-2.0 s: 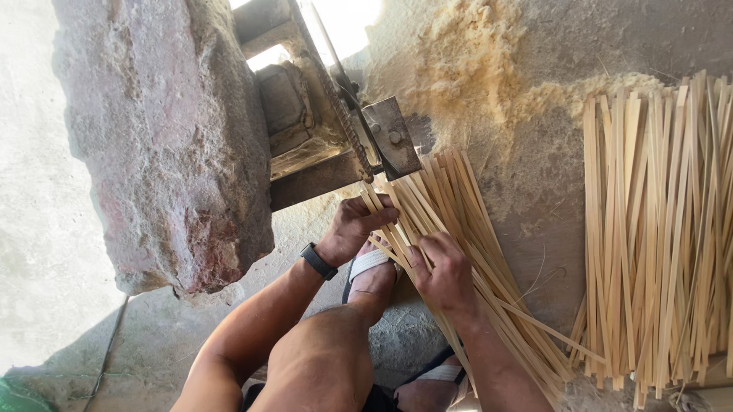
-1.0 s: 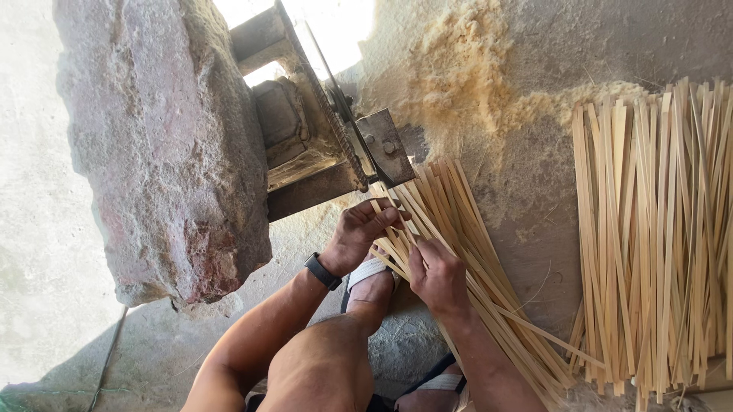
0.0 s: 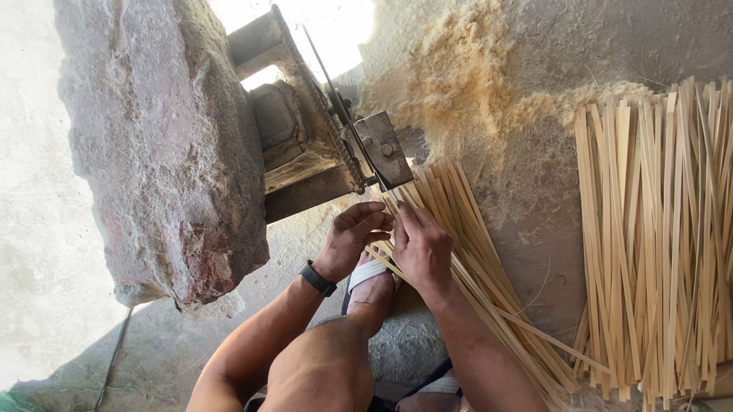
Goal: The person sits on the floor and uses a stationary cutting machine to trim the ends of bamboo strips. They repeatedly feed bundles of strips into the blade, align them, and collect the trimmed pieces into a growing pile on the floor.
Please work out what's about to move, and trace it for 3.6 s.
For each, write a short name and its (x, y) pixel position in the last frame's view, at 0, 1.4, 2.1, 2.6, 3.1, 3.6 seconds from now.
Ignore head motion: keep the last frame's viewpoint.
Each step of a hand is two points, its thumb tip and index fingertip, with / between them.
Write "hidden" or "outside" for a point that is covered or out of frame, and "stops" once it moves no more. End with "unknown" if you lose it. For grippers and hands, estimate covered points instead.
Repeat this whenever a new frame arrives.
thick bundle of bamboo strips: hidden hidden (663, 267) (676, 275) (678, 284) outside
left hand: (376, 216)/(385, 207) (558, 315)/(583, 297) (643, 300)/(679, 308) (664, 305)/(677, 311) (677, 304)/(703, 313) (712, 320)/outside
right hand: (400, 217)/(403, 205) (572, 335)/(572, 324) (606, 321)/(597, 310) (593, 343)/(576, 336) (636, 342)/(613, 333) (655, 324)/(700, 325)

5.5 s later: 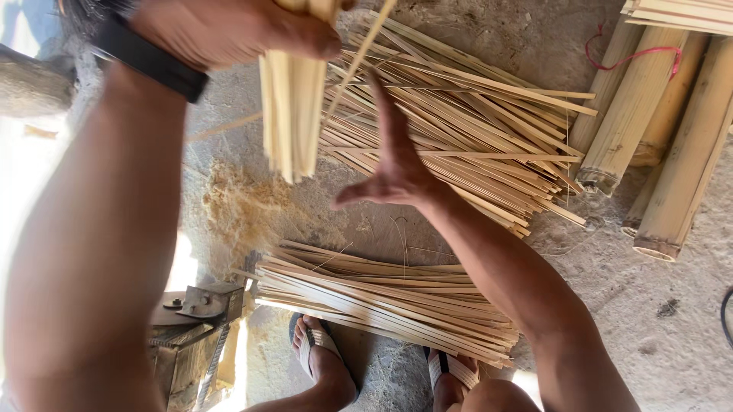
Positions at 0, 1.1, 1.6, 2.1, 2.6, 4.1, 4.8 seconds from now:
loose pile of trimmed bamboo strips: (384, 300) (384, 300) (392, 272) (401, 228) (429, 229) stops
thick bundle of bamboo strips: (300, 46) (137, 292) outside outside (151, 393) (297, 365) (289, 365)
left hand: (339, 58)/(339, 20) (134, 253)/(125, 257) outside outside outside (249, 339)/(252, 331) (242, 339)/(242, 332)
right hand: (343, 199)/(381, 86) (254, 296)/(246, 215) (386, 317)/(372, 265) (393, 295)/(390, 230) outside/(239, 357) (277, 346)/(278, 338) (231, 329)/(228, 323)

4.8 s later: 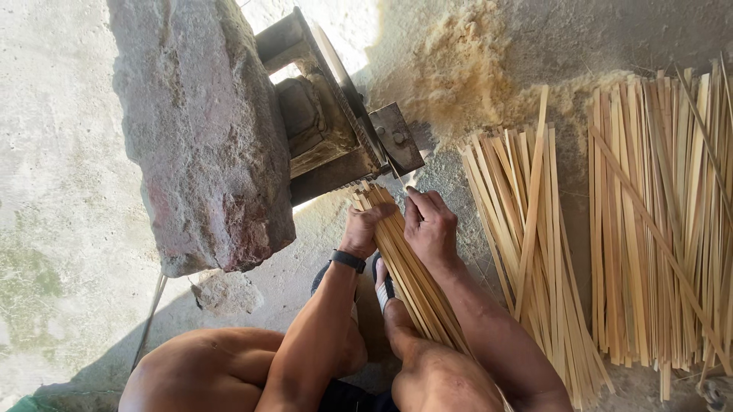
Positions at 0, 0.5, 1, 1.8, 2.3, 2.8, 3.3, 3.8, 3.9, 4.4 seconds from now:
left hand: (390, 209)/(389, 199) (396, 203)/(396, 195) (393, 206)/(393, 198) (398, 203)/(398, 196) (397, 203)/(397, 197) (396, 204)/(397, 198) (402, 202)/(402, 195) stops
right hand: (410, 201)/(410, 191) (429, 235)/(428, 225) (421, 214)/(420, 208) (434, 227)/(436, 220) (429, 224)/(434, 227) (410, 200)/(420, 208) (436, 237)/(437, 228) (417, 204)/(416, 192) (413, 197)/(413, 183) (435, 235)/(435, 227)

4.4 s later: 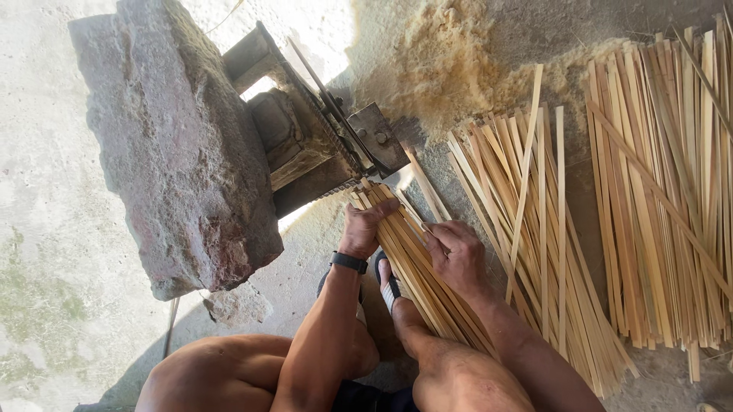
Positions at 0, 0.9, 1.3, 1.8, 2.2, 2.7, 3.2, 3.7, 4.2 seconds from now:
right hand: (427, 235)/(427, 226) (422, 235)/(423, 227) (402, 197)/(403, 194) (428, 237)/(433, 223) (432, 233)/(429, 218) (397, 194)/(398, 190) (427, 225)/(428, 211) (424, 227)/(423, 208) (419, 218)/(419, 204)

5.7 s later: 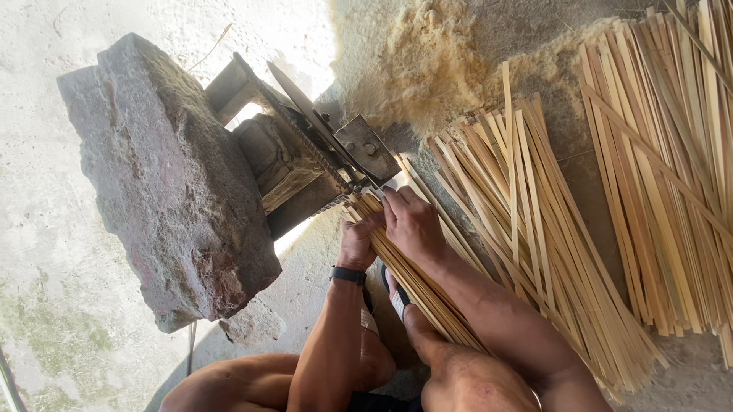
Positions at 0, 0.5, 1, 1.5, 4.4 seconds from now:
right hand: (386, 202)/(388, 192) (422, 242)/(422, 229) (391, 207)/(391, 200) (424, 244)/(422, 230) (425, 234)/(432, 231)

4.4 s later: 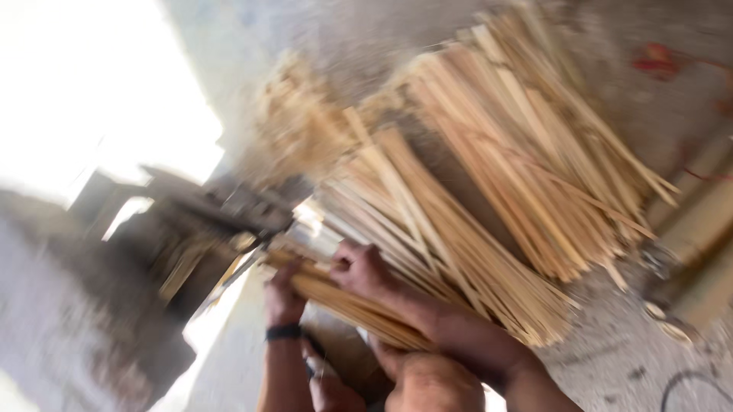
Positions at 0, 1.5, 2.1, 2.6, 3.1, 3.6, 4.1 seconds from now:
right hand: (332, 264)/(338, 260) (306, 253)/(307, 247) (333, 269)/(329, 261) (325, 257)/(324, 249) (334, 271)/(331, 264) (323, 255)/(326, 253) (322, 252)/(325, 247)

